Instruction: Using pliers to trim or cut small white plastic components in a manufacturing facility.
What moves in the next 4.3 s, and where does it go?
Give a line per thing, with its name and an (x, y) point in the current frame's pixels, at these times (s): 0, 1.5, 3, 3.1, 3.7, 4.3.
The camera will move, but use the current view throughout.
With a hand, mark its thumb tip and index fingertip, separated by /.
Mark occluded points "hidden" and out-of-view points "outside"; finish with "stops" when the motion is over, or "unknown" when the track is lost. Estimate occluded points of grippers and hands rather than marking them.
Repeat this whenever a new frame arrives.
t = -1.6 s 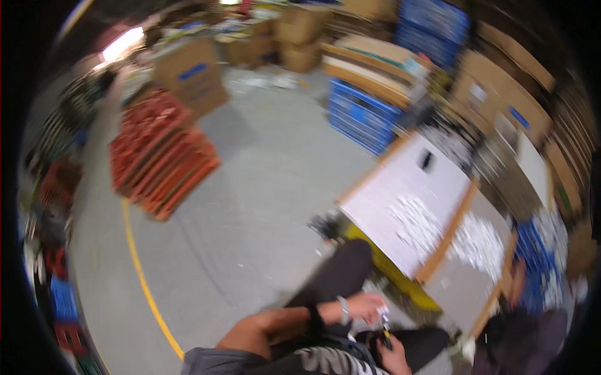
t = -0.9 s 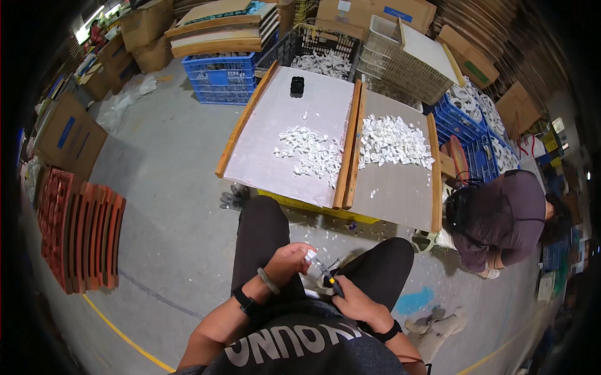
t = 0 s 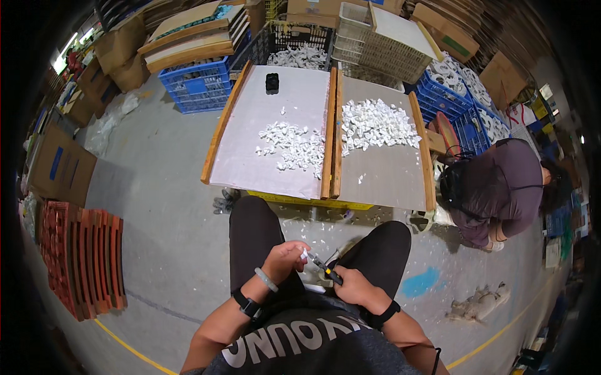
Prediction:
black and yellow cutting pliers: (328, 271) (316, 276) (317, 255) (317, 256) (320, 255) (332, 269)
left hand: (302, 249)/(310, 251) (296, 249)/(305, 251) (292, 254)/(295, 246) (292, 254)/(295, 246) (298, 257)/(301, 252) (295, 248)/(302, 243)
right hand: (336, 283)/(333, 276) (328, 291)/(326, 280) (319, 274)/(316, 268) (319, 274)/(316, 268) (322, 275)/(317, 270) (330, 286)/(325, 274)

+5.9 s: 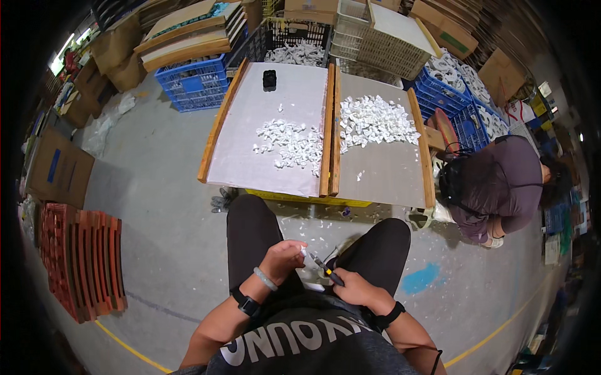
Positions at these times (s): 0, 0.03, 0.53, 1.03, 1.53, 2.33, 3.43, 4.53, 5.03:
black and yellow cutting pliers: (328, 271) (328, 271) (327, 272) (326, 270) (327, 271) (333, 270) (352, 248) (326, 265) (327, 267)
small white plastic component: (304, 250) (304, 251) (304, 250) (305, 251) (305, 250) (302, 251) (314, 241) (300, 249) (302, 251)
left hand: (299, 248)/(305, 247) (299, 247)/(305, 246) (300, 246)/(307, 245) (300, 248)/(307, 247) (299, 247)/(306, 246) (299, 246)/(306, 250) (310, 241)/(320, 237) (297, 247)/(300, 248) (298, 250)/(298, 250)
right hand: (335, 286)/(332, 281) (335, 287)/(332, 280) (333, 289)/(329, 276) (333, 286)/(331, 273) (333, 287)/(330, 276) (338, 284)/(336, 277) (348, 267)/(342, 260) (341, 281)/(336, 255) (339, 279)/(337, 264)

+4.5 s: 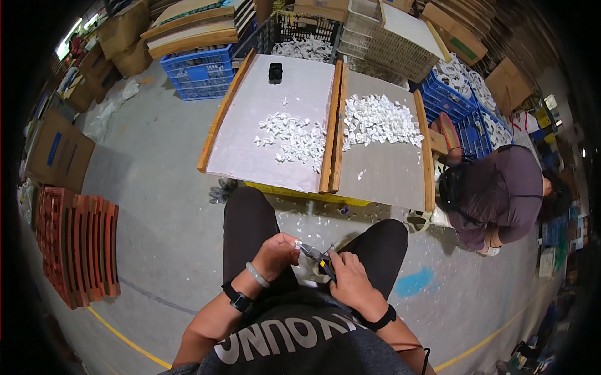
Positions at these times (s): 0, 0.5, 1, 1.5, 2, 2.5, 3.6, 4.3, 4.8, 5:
right hand: (336, 280)/(333, 253) (335, 278)/(334, 262) (336, 282)/(331, 268) (336, 282)/(330, 257) (338, 283)/(332, 261) (337, 287)/(331, 259) (339, 275)/(333, 257) (336, 286)/(331, 260) stops

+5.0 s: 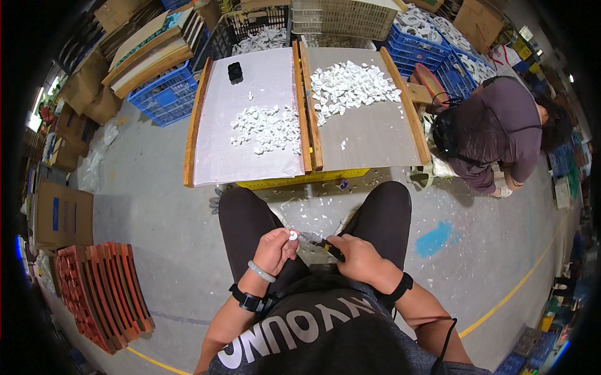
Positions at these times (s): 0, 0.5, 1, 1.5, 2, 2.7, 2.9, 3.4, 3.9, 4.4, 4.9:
black and yellow cutting pliers: (327, 247) (325, 248) (321, 247) (322, 251) (323, 249) (333, 246) (336, 242) (339, 238) (348, 238) (356, 226) (346, 225)
small white plastic component: (293, 235) (293, 237) (294, 239) (295, 244) (294, 243) (294, 235) (293, 236) (280, 220) (282, 156) (282, 156) hidden
left hand: (289, 232)/(297, 235) (291, 232)/(300, 237) (291, 232)/(299, 239) (294, 235)/(300, 244) (293, 234)/(301, 242) (288, 232)/(297, 230) (289, 234)/(288, 234) (280, 222)/(284, 216) (276, 208)/(279, 198) (291, 229)/(296, 224) (280, 229)/(286, 224)
right hand: (342, 263)/(331, 240) (343, 263)/(330, 237) (343, 262)/(327, 238) (341, 260)/(325, 245) (345, 260)/(329, 240) (346, 261)/(332, 242) (343, 256)/(331, 240) (345, 258)/(332, 240) (352, 258)/(342, 243) (358, 243)/(346, 219) (345, 242)/(337, 228)

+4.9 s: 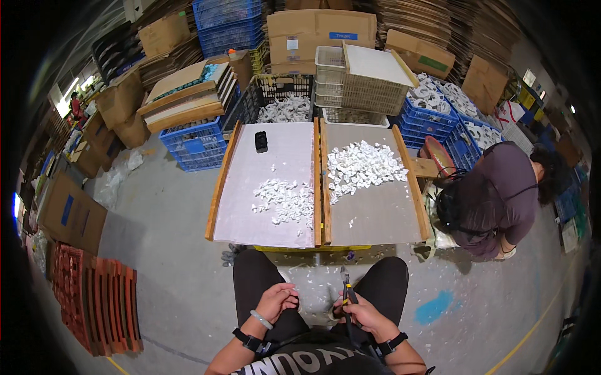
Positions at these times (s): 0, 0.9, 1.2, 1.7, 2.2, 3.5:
black and yellow cutting pliers: (347, 293) (311, 254) (314, 261) (328, 276) (331, 284) (329, 292)
left hand: (288, 291)/(293, 287) (232, 351)/(229, 351) (227, 361)/(225, 360) outside outside outside
right hand: (345, 307)/(339, 295) (310, 261)/(303, 256) (317, 272)/(308, 263) (332, 290)/(320, 278) (333, 300)/(321, 286) (333, 311)/(321, 294)

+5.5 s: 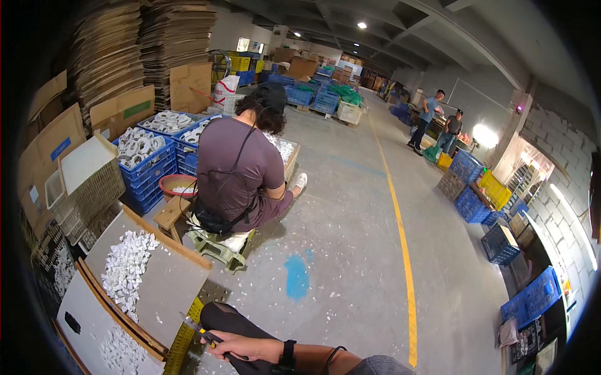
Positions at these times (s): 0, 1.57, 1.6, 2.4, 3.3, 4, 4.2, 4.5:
black and yellow cutting pliers: (206, 335) (162, 321) (160, 319) (147, 285) (150, 265) (145, 273) (140, 284) (147, 299)
right hand: (214, 350)/(202, 341) (177, 330)/(172, 325) (175, 329)/(170, 324) (156, 295)/(149, 285) (157, 271)/(151, 261) (154, 279)/(144, 271) (150, 285)/(142, 282) (158, 298)/(147, 295)

